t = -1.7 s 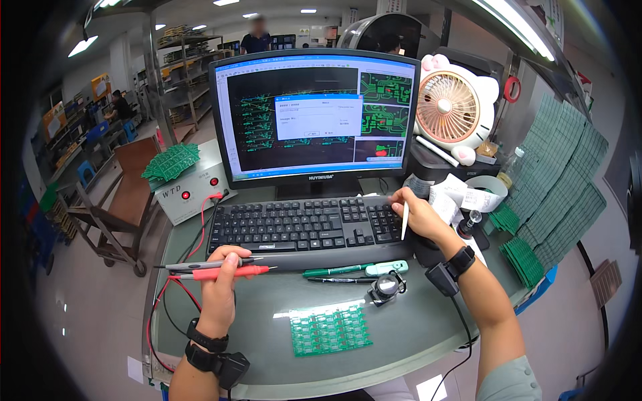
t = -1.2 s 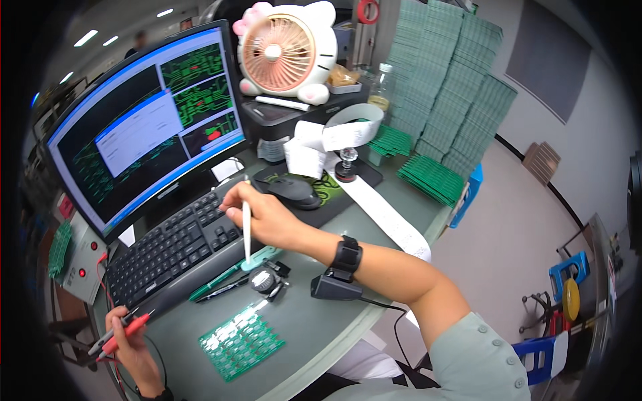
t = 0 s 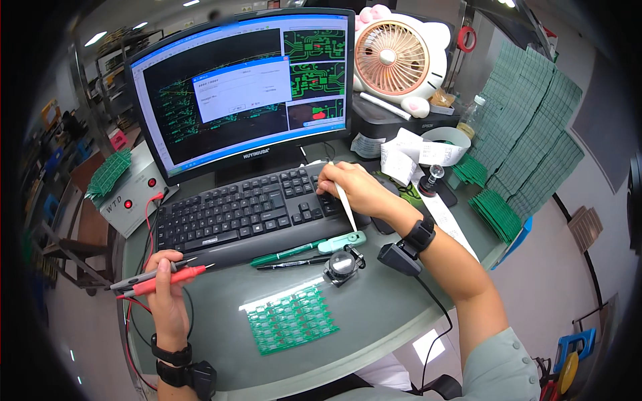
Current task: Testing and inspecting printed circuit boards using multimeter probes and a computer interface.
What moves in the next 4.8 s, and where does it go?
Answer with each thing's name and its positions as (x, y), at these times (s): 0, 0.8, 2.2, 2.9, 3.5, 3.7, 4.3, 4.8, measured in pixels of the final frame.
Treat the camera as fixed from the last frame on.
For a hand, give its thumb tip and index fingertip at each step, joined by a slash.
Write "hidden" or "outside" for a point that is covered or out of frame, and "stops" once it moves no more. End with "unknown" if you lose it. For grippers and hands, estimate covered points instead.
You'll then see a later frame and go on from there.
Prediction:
white-handled craft knife: (344, 202) (351, 185) (338, 190) (372, 177) (352, 193) (355, 200) (353, 186) (377, 199)
left hand: (160, 258)/(174, 254) (163, 257)/(178, 254) (153, 258)/(163, 248) (161, 258)/(172, 253) (164, 258)/(177, 256) (165, 259)/(178, 257) (166, 258)/(181, 256) (176, 255)/(191, 253)
right hand: (324, 186)/(328, 186) (341, 165)/(346, 165) (337, 174)/(341, 166) (352, 159)/(350, 160) (331, 179)/(335, 180) (336, 186)/(341, 187) (338, 169)/(344, 170) (358, 183)/(364, 186)

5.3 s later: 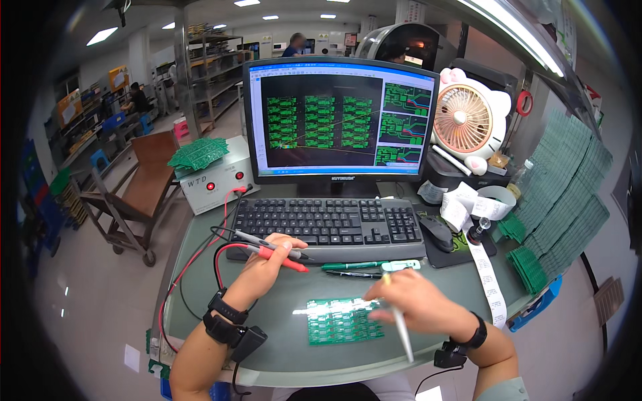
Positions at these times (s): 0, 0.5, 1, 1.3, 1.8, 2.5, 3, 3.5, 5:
red test probe: (281, 260) (282, 263) (263, 244) (256, 241) (273, 334) (253, 326) (255, 330) stops
gray test probe: (265, 244) (269, 245) (247, 229) (242, 224) (293, 303) (338, 319) (334, 322) (336, 321) (321, 320)
white-handled craft knife: (398, 320) (335, 330) (367, 320) (347, 317) (339, 316) (353, 326) (351, 325) (352, 325) (338, 325)
green circuit board panel: (344, 321) (335, 323) (342, 318) (322, 317) (317, 327) stops
left hand: (286, 242)/(301, 246) (284, 245)/(301, 247) (261, 224)/(285, 233) (255, 218)/(283, 234) (299, 328)/(295, 348) (275, 341)/(268, 326) (276, 341)/(268, 325) (277, 341)/(269, 325) (281, 343)/(289, 320)
right hand: (374, 319)/(372, 299) (327, 350)/(320, 309) (357, 342)/(350, 302) (337, 339)/(328, 300) (287, 305)/(286, 307) (319, 324)/(330, 323) (319, 327)/(329, 325) (320, 328)/(330, 325) (305, 333)/(307, 319)

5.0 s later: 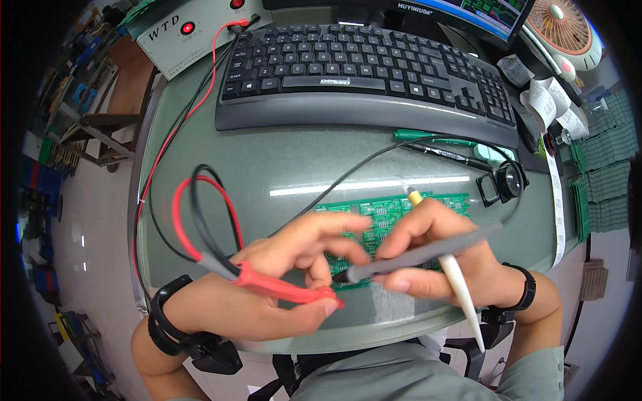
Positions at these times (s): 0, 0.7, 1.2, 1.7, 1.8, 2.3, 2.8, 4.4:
red test probe: (284, 290) (263, 276) (272, 277) (272, 274) (271, 275) (272, 276) (243, 264) (254, 245)
gray test probe: (417, 257) (282, 230) (292, 229) (292, 225) (292, 225) (291, 226) (246, 218) (270, 202)
white-handled craft knife: (451, 271) (431, 327) (412, 335) (410, 334) (410, 336) (406, 335) (530, 161) (427, 270)
green circuit board panel: (369, 236) (369, 236) (369, 236) (369, 236) (369, 236) (369, 236) (369, 236) (352, 263)
left hand: (337, 305)/(347, 251) (300, 281)/(319, 291) (303, 278)/(317, 291) (301, 275)/(312, 296) (301, 275)/(312, 296) (300, 274)/(310, 297) (267, 234)/(305, 281) (277, 205)/(308, 261)
right hand: (388, 286)/(385, 250) (368, 313)/(367, 296) (360, 308)/(375, 304) (359, 305)/(377, 305) (359, 305)/(377, 305) (357, 304)/(377, 307) (512, 113)/(509, 113) (402, 295)/(410, 247)

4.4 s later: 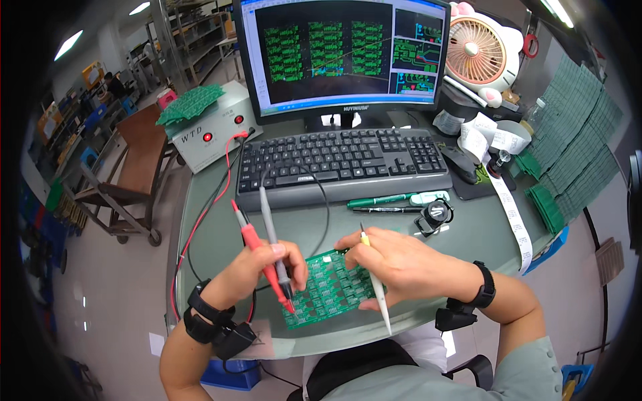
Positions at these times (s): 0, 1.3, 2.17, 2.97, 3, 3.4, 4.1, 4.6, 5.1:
red test probe: (266, 265) (233, 262) (281, 269) (281, 276) (281, 277) (284, 279) (285, 285) (281, 279) (277, 270)
gray test probe: (274, 242) (215, 238) (309, 237) (385, 273) (385, 273) (387, 276) (386, 279) (386, 279) (283, 239)
white-handled craft knife: (376, 280) (346, 267) (351, 248) (405, 271) (406, 271) (404, 276) (404, 279) (404, 279) (339, 281)
green circuit board panel: (329, 287) (291, 229) (321, 271) stops
left hand: (277, 240)/(297, 278) (209, 218)/(250, 253) (296, 250)/(302, 276) (312, 286)/(305, 279) (312, 289)/(305, 277) (314, 292)/(304, 278) (315, 295)/(303, 283) (309, 291)/(302, 280) (305, 285)/(304, 283)
right hand: (366, 303)/(357, 263) (307, 300)/(299, 224) (299, 240)/(309, 238) (373, 287)/(377, 273) (373, 288)/(376, 274) (367, 293)/(375, 275) (367, 297)/(373, 276) (366, 297)/(372, 277) (305, 265)/(310, 246)

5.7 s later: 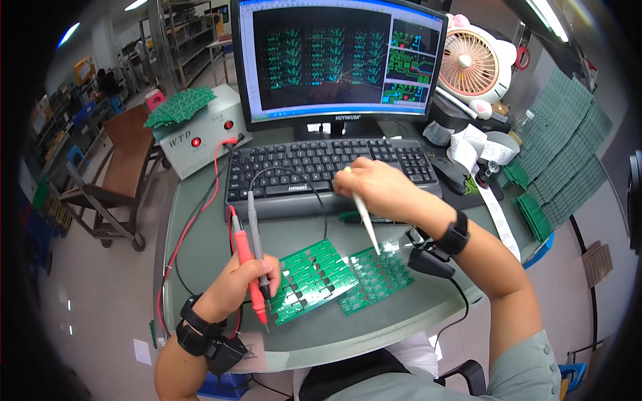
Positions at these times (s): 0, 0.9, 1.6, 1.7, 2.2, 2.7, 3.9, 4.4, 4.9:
red test probe: (251, 276) (207, 262) (214, 256) (228, 263) (282, 275) (292, 281) (303, 287) (292, 286) (292, 288)
gray test probe: (258, 248) (202, 235) (205, 228) (218, 233) (358, 245) (390, 276) stops
white-handled craft knife: (363, 211) (333, 253) (367, 287) (364, 292) (406, 262) (414, 278) (410, 282) stops
green circuit board panel: (310, 281) (283, 228) (333, 289) (329, 293) (333, 288) stops
left hand: (270, 264)/(272, 292) (202, 233)/(227, 264) (212, 221)/(234, 251) (227, 231)/(248, 263) (313, 270)/(312, 292) (327, 298)/(313, 285) (334, 300)/(323, 289) (325, 302)/(312, 292) (325, 304)/(312, 294)
right hand: (351, 192)/(346, 190) (305, 261)/(297, 221) (366, 311)/(350, 271) (360, 315)/(346, 274) (345, 251)/(351, 252) (373, 292)/(383, 278) (371, 298)/(382, 282) stops

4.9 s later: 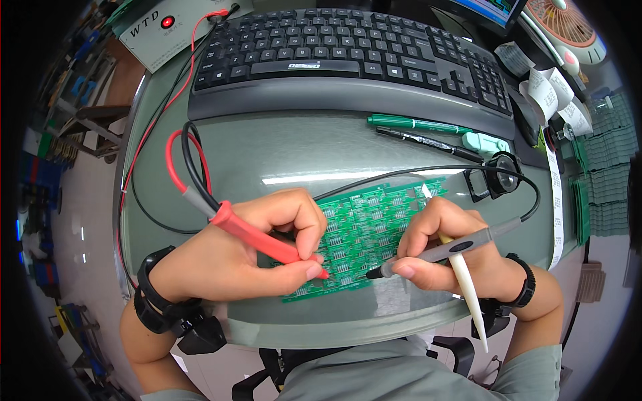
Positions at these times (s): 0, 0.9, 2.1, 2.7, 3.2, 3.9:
red test probe: (266, 243) (235, 260) (256, 269) (263, 267) (244, 252) (263, 242)
gray test probe: (440, 252) (253, 211) (283, 218) (289, 217) (263, 202) (439, 245)
white-handled craft knife: (461, 273) (469, 303) (446, 302) (443, 309) (459, 286) (474, 262)
left hand: (318, 277)/(298, 259) (278, 266)/(300, 304) (298, 281)/(301, 302) (302, 277)/(308, 301) (299, 267)/(299, 299) (313, 278)/(293, 259)
right hand: (393, 277)/(418, 254) (404, 302)/(391, 287) (375, 300)/(389, 289) (373, 298)/(390, 289) (384, 285)/(379, 263) (411, 259)/(428, 246)

